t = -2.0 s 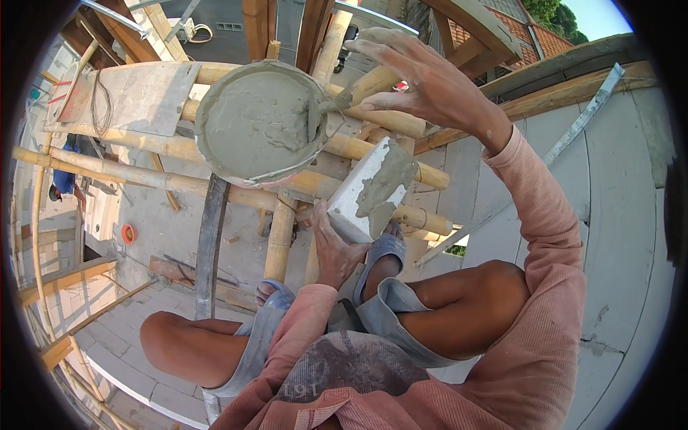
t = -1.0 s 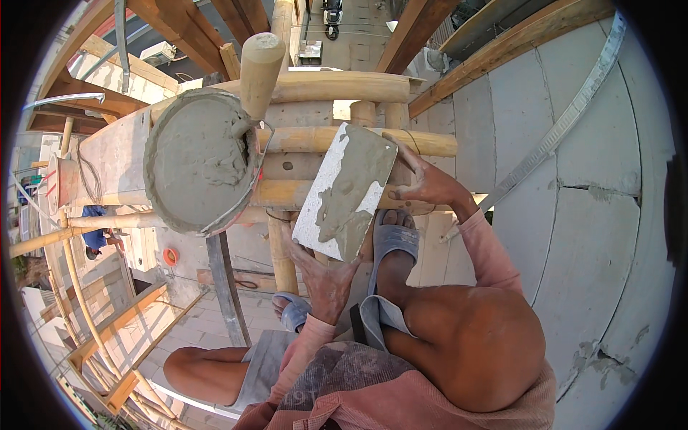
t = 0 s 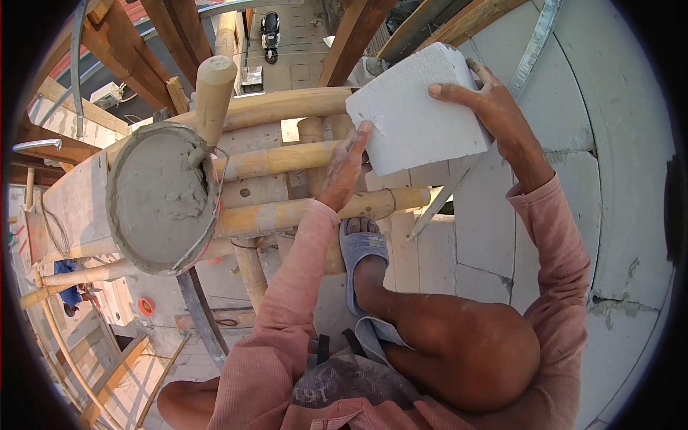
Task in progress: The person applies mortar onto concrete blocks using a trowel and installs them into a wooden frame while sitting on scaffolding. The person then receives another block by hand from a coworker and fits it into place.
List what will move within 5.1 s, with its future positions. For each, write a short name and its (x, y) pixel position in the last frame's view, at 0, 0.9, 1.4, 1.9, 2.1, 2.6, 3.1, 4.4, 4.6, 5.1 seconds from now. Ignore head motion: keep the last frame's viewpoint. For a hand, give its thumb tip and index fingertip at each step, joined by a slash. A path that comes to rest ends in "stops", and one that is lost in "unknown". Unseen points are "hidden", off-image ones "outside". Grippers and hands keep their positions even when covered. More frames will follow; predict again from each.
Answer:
white concrete block with mortar: (417, 110) (409, 68) (408, 59) (396, 56) (395, 57) (393, 56) (395, 55) (388, 63) (388, 60) (385, 56)
left hand: (367, 128)/(366, 124) (345, 189)/(323, 160) (342, 188)/(320, 160) (343, 187)/(319, 158) (341, 187)/(318, 159) (342, 189)/(319, 161) (341, 190)/(320, 162) stops
right hand: (433, 95)/(462, 73) (406, 48)/(429, 34) (434, 67)/(425, 13) (439, 55)/(406, 13) (435, 53)/(402, 14) (421, 49)/(396, 19) (424, 51)/(394, 20) (423, 56)/(384, 26) (422, 58)/(385, 24) (419, 50)/(386, 18)

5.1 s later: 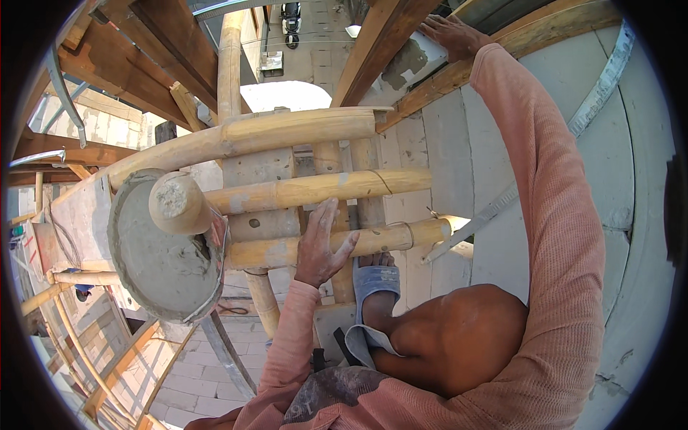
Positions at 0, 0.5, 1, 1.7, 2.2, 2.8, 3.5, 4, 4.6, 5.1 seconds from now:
white concrete block with mortar: (411, 62) (413, 57) (409, 59) (397, 59) (402, 60) (401, 62) (397, 60) (409, 62) stops
left hand: (355, 231)/(334, 196) (354, 232)/(333, 197) (350, 234)/(329, 199) (346, 234)/(322, 200) (348, 230)/(318, 197) (347, 227)/(314, 197) (345, 232)/(314, 200) (349, 235)/(324, 206) (351, 234)/(327, 212) (350, 234)/(324, 212)
right hand: (450, 58)/(412, 18) (434, 58)/(407, 13) (421, 62)/(406, 20) (409, 59)/(396, 19) (409, 58)/(400, 24) (409, 65)/(405, 25) (404, 57)/(401, 26) (399, 59)/(402, 28) (442, 57)/(439, 39) (433, 69)/(428, 48)

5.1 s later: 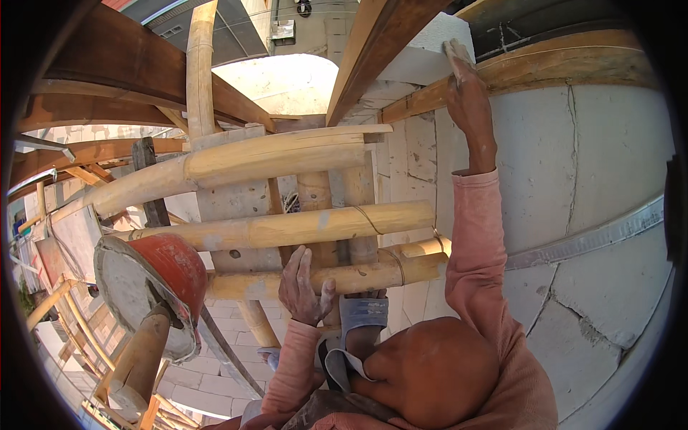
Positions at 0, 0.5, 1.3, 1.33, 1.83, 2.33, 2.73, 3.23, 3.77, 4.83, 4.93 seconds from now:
white concrete block with mortar: (428, 52) (424, 44) (424, 44) (424, 44) (421, 35) (416, 41) (419, 49) (419, 51) (431, 54) (425, 47) (422, 44)
left hand: (334, 275)/(307, 248) (330, 277)/(308, 246) (321, 273)/(299, 245) (319, 273)/(297, 245) (322, 272)/(299, 246) (328, 275)/(306, 247) (329, 268)/(312, 247) (333, 268)/(319, 247) (335, 265)/(319, 247) (326, 263)/(318, 246) (324, 261)/(312, 244)
right hand: (454, 70)/(450, 41) (389, 143)/(394, 122) (396, 85)/(391, 77) (397, 85)/(397, 73) (427, 49)/(430, 25) (413, 50)/(427, 24) (431, 56)/(431, 24) (420, 63)/(433, 30) (475, 19)/outside (459, 3)/(460, 23) (463, 4)/(461, 26)

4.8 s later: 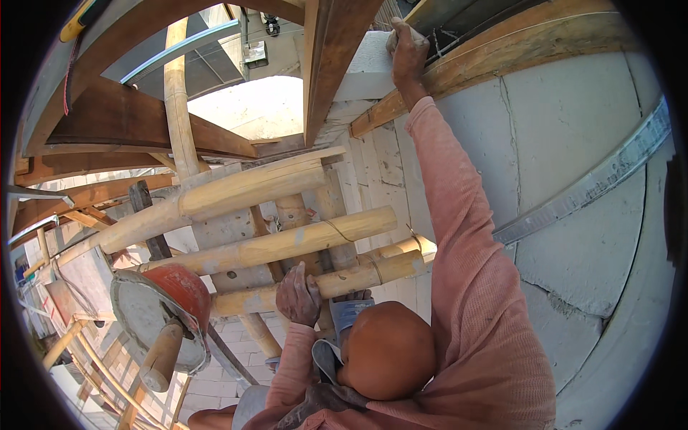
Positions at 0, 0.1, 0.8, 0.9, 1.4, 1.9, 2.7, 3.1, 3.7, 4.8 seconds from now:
white concrete block with mortar: (370, 67) (366, 65) (354, 65) (350, 66) (357, 62) (351, 68) (364, 69) (357, 64) (371, 66) (384, 68)
left hand: (310, 274)/(300, 260) (308, 273)/(295, 260) (316, 214)/(308, 206) (317, 214)/(310, 207) (315, 221)/(310, 214) (318, 217)/(311, 213) (320, 217)/(315, 213) (321, 212)/(317, 210) (324, 210)/(316, 208) (324, 208)/(307, 204)
right hand: (394, 18)/(396, 39) (397, 18)/(398, 41) (380, 38)/(384, 31) (378, 43)/(385, 25) (382, 28)/(377, 47) (355, 16)/(354, 14) (347, 31)/(346, 28) (342, 79)/(357, 35) (343, 76)/(354, 33) outside/(404, 0)

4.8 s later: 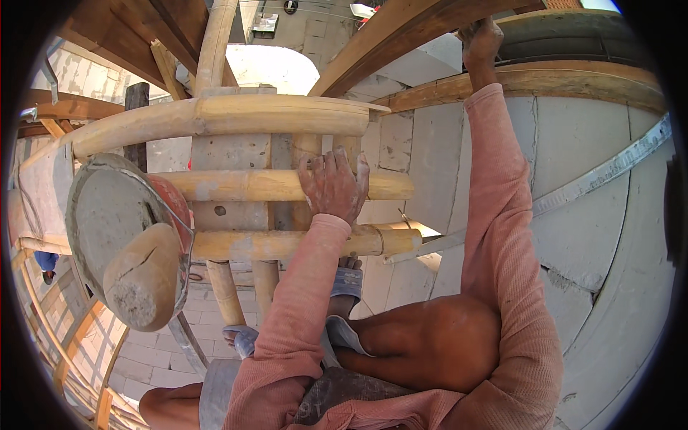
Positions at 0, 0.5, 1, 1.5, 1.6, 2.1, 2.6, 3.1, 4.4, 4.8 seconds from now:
white concrete block with mortar: (428, 60) (419, 60) (424, 56) (443, 56) (432, 50) (443, 57) (442, 54) (415, 49) (429, 55) (425, 55)
left hand: (348, 159)/(328, 153) (355, 160)/(334, 149) (352, 154)/(338, 147) (430, 53)/(446, 46) (421, 53)/(436, 48) (427, 49)/(436, 50) (442, 81)/(450, 61) (338, 252)/(341, 220) (318, 276)/(314, 244) (318, 275)/(313, 244)
right hand: (483, 8)/(473, 14) (452, 12)/(444, 28) (461, 45)/(445, 49) (422, 56)/(410, 49) (418, 56)/(411, 52) (429, 56)/(414, 56) (418, 56)/(417, 44) (416, 65)/(424, 68) (433, 75)/(439, 48) (434, 79)/(437, 53)

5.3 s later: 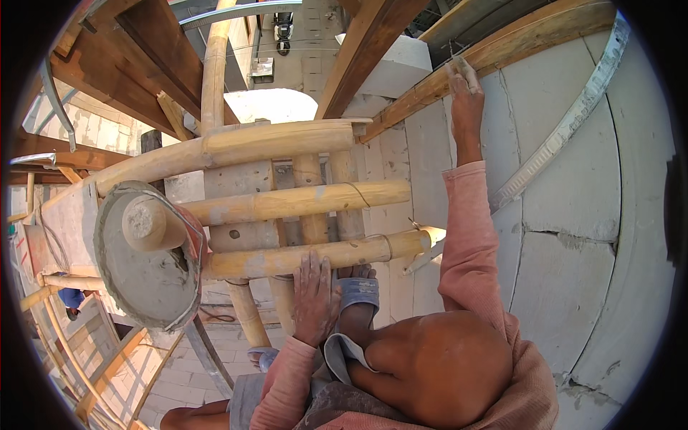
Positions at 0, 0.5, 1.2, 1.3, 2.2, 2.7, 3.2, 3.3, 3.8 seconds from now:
left hand: (336, 286)/(325, 257) (338, 286)/(326, 257) (338, 285)/(325, 255) (339, 284)/(326, 255) (266, 380)/(267, 365) (246, 359)/(248, 349) (236, 343)/(239, 336) (243, 342)/(250, 333) (248, 343)/(252, 336)
right hand: (457, 69)/(456, 55) (444, 53)/(442, 38) (414, 81)/(414, 64) (415, 80)/(416, 64) (345, 159)/(354, 173) (350, 159)/(356, 165) stops

